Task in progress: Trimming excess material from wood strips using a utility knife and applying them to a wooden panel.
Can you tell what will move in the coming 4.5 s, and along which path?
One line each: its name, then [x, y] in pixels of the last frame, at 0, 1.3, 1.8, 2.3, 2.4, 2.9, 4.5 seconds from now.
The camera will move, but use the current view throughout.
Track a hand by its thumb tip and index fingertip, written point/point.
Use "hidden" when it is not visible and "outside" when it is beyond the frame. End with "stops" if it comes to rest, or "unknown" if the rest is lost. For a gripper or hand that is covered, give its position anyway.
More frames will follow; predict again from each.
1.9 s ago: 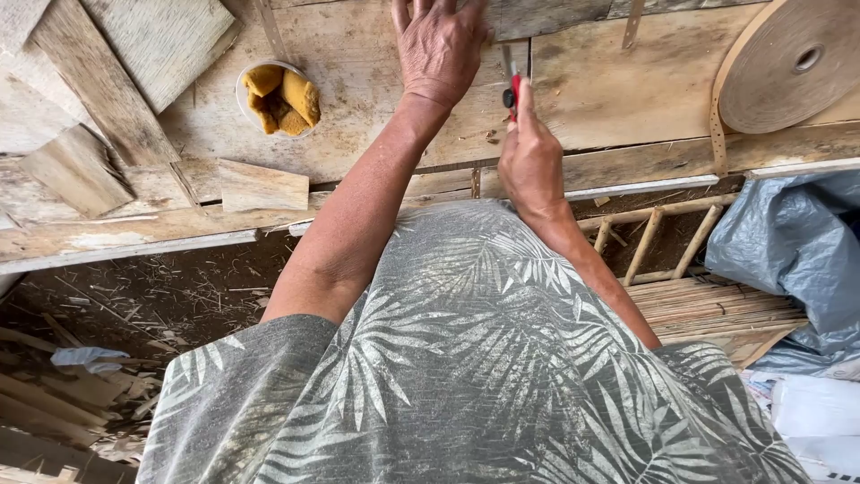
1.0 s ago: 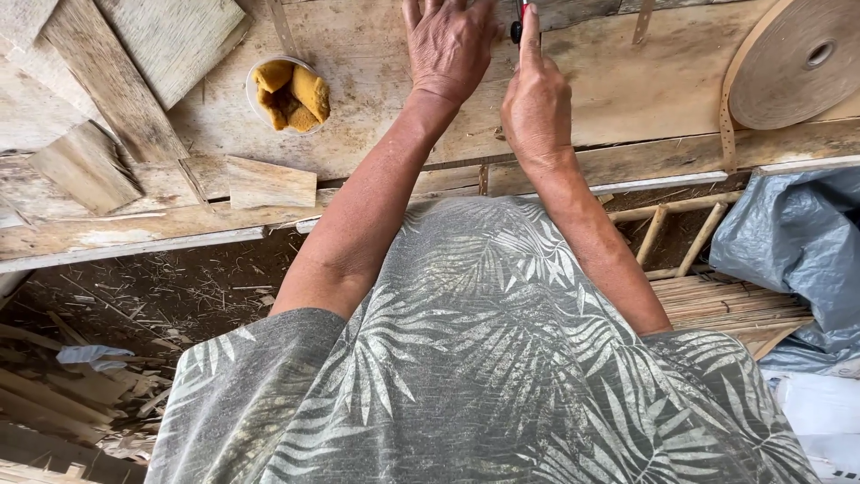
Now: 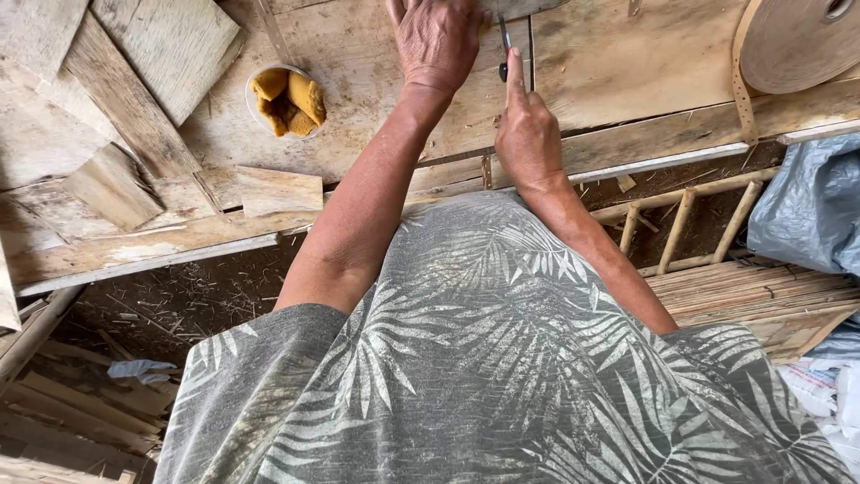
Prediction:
red utility knife: [508, 66] [501, 22] [505, 56] [510, 78] [516, 90] [525, 56] [507, 75]
right hand: [510, 105]/[519, 56] [510, 60]/[514, 4] [512, 87]/[520, 37] [510, 109]/[523, 67] [518, 113]/[535, 74] [526, 78]/[543, 35] [509, 107]/[521, 63]

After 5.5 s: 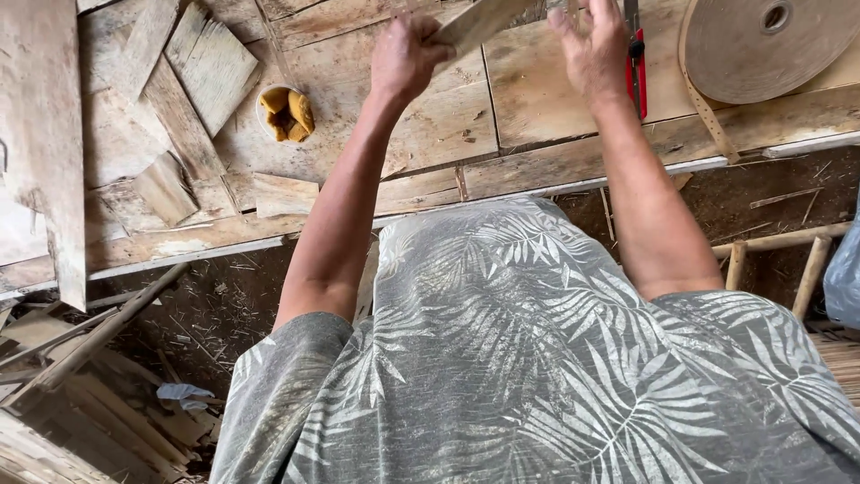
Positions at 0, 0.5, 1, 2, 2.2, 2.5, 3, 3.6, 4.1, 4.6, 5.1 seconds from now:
long grey wood veneer strip: [484, 20] [456, 97] [455, 124] [443, 135] [445, 136] [441, 146] [428, 121] [432, 116] [462, 109] [507, 12] [497, 2]
left hand: [450, 51]/[446, 53] [446, 134]/[413, 138] [451, 132]/[431, 145] [393, 116]/[415, 135] [406, 133]/[415, 129] [427, 156]/[430, 142] [431, 138]/[423, 133] [431, 136]/[426, 128] [451, 109]/[457, 82] [429, 33]/[422, 6] [461, 35]/[443, 1]

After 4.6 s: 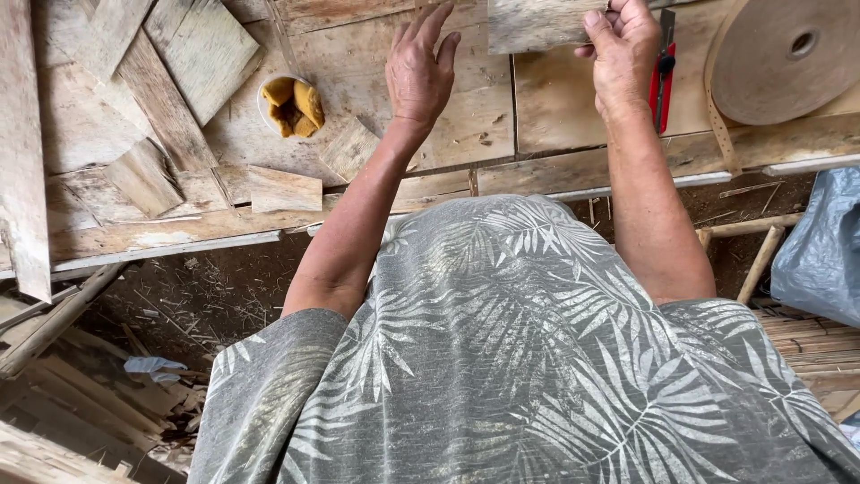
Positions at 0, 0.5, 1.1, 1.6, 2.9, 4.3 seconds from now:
long grey wood veneer strip: [544, 21] [533, 8] outside stops
left hand: [455, 33]/[451, 4] [487, 36]/outside [485, 34]/outside [490, 39]/outside [494, 33]/outside [501, 37]/outside
right hand: [588, 14]/[593, 3] [570, 4]/outside outside outside [568, 6]/outside [551, 11]/outside

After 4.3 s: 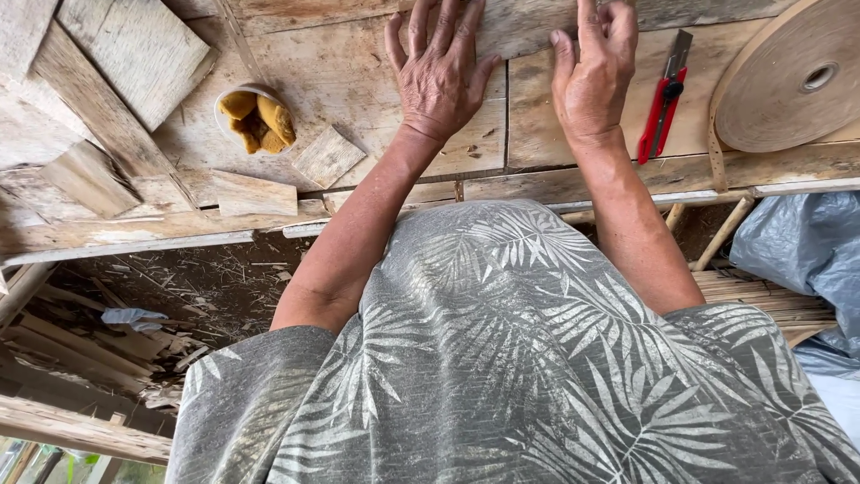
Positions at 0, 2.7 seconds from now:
red utility knife: [665, 97] [648, 130]
right hand: [559, 31]/outside [637, 142]/[639, 139]

